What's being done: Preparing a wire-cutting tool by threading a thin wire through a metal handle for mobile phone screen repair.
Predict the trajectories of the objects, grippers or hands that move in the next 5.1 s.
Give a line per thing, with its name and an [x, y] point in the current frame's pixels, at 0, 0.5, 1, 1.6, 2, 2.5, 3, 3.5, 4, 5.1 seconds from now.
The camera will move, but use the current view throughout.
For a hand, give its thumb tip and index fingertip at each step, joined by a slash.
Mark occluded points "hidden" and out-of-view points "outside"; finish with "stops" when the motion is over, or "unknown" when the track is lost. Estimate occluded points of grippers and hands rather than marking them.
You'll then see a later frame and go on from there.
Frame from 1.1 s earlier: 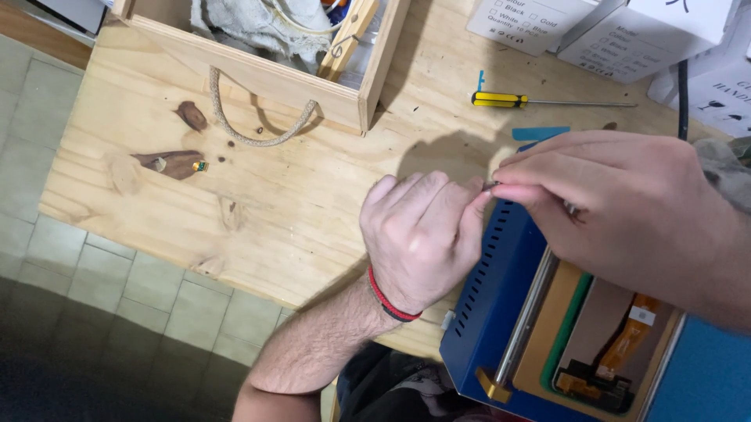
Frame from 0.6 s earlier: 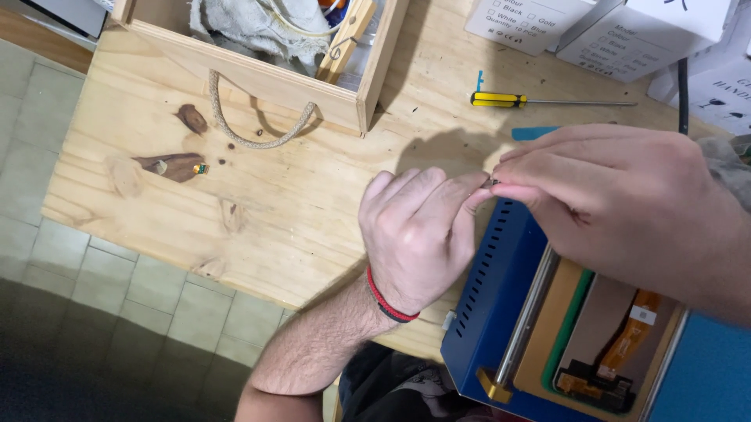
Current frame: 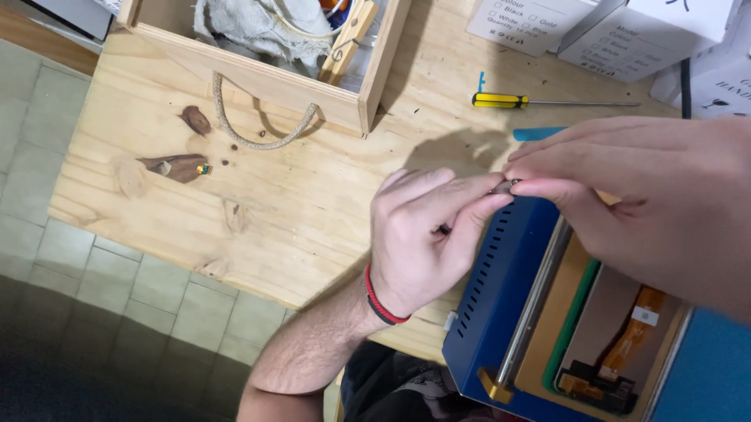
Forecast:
small metal tool handle: [501, 188] [497, 196] [489, 195] [506, 197] [503, 198] [503, 190] [513, 187] [511, 183] [516, 186] [519, 178]
left hand: [505, 194]/[503, 175] [513, 202]/[492, 200] [516, 202]/[488, 188] [523, 209]/[506, 182] [523, 204]/[499, 201] [518, 200]/[506, 172] [516, 195]/[509, 179] [513, 192]/[508, 173] [523, 197]/[518, 185] [526, 187]/[526, 166]
right hand: [528, 182]/[514, 168] [519, 174]/[502, 180] [522, 177]/[509, 171] [534, 185]/[509, 180] [530, 187]/[511, 184] [528, 181]/[511, 169] [524, 177]/[514, 165] [523, 182]/[517, 166] [527, 175]/[517, 163] [555, 157]/[516, 153]

